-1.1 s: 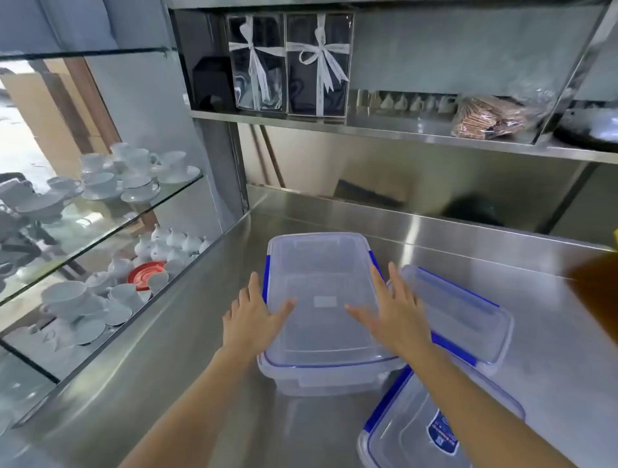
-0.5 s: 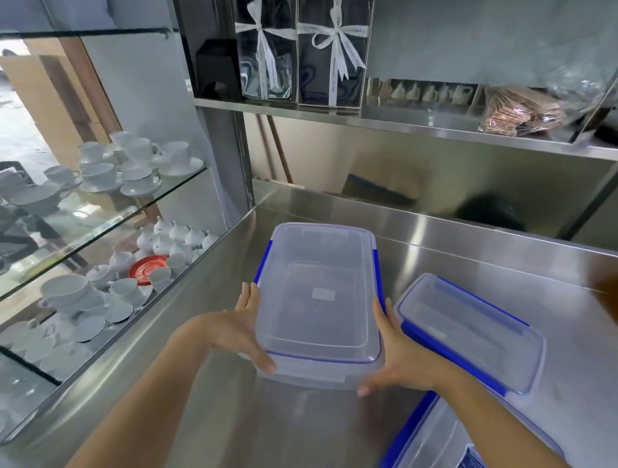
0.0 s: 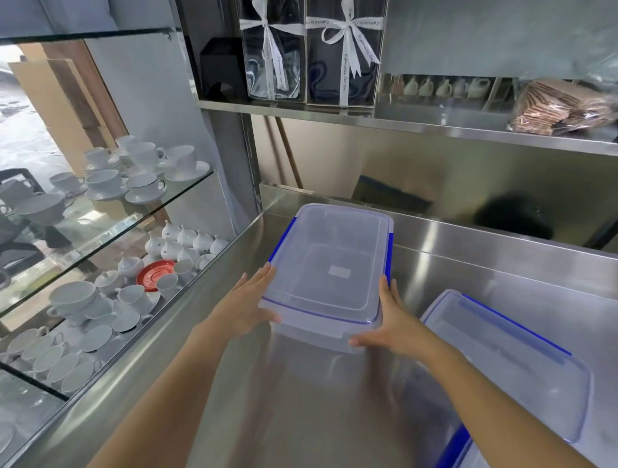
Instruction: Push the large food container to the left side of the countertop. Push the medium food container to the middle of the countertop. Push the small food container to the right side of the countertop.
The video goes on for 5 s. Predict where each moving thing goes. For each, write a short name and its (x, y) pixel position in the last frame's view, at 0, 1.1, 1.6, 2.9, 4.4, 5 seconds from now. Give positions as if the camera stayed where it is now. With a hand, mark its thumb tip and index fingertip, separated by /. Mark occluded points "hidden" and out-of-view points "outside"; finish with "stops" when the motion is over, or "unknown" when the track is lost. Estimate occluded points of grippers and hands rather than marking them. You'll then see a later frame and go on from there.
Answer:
large clear food container with blue clips: (330, 270) (319, 254) stops
narrow clear food container with blue clips: (507, 365) (499, 363) (487, 349) (453, 275) stops
clear food container with blue label: (468, 455) (468, 455) (468, 455) (468, 455) (482, 400) (553, 419)
left hand: (283, 315)/(271, 260) (441, 334)/(417, 342) (481, 355)/(454, 342) (433, 297)/(415, 275) outside/(450, 389) outside/(532, 423)
right hand: (346, 339)/(384, 268) (467, 318)/(487, 293) (513, 336)/(535, 330) (466, 310)/(491, 296) (580, 456)/(592, 454) outside

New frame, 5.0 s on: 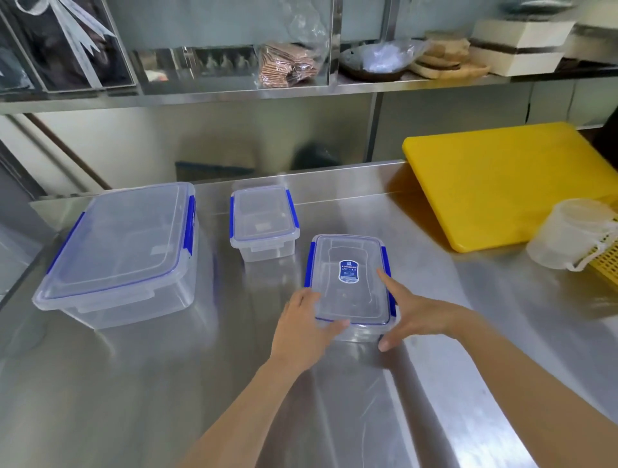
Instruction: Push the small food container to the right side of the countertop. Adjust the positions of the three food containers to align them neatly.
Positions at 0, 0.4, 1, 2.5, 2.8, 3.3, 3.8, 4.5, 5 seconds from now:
large clear food container with blue clips: (124, 251) (124, 251) (124, 251) (124, 251) (124, 251) (124, 251) (124, 251) (130, 243) (109, 242)
narrow clear food container with blue clips: (264, 220) (264, 220) (264, 220) (264, 220) (267, 216) (274, 212) (266, 216) stops
clear food container with blue label: (349, 284) (347, 250) (329, 216) (381, 206) stops
left hand: (347, 316)/(323, 290) (348, 291)/(335, 248) (333, 242)/(320, 206) (257, 216)/(231, 216) (261, 218)/(239, 226) (263, 217)/(238, 214) (80, 252)/(36, 256) (94, 251)/(59, 249) (134, 152)/(99, 134)
right hand: (375, 346)/(368, 273) (369, 274)/(370, 239) (346, 228)/(349, 204) (314, 217)/(321, 199) (279, 225)/(288, 205) (286, 222)/(295, 204) (157, 246)/(173, 239) (140, 262)/(178, 235) (242, 179)/(243, 171)

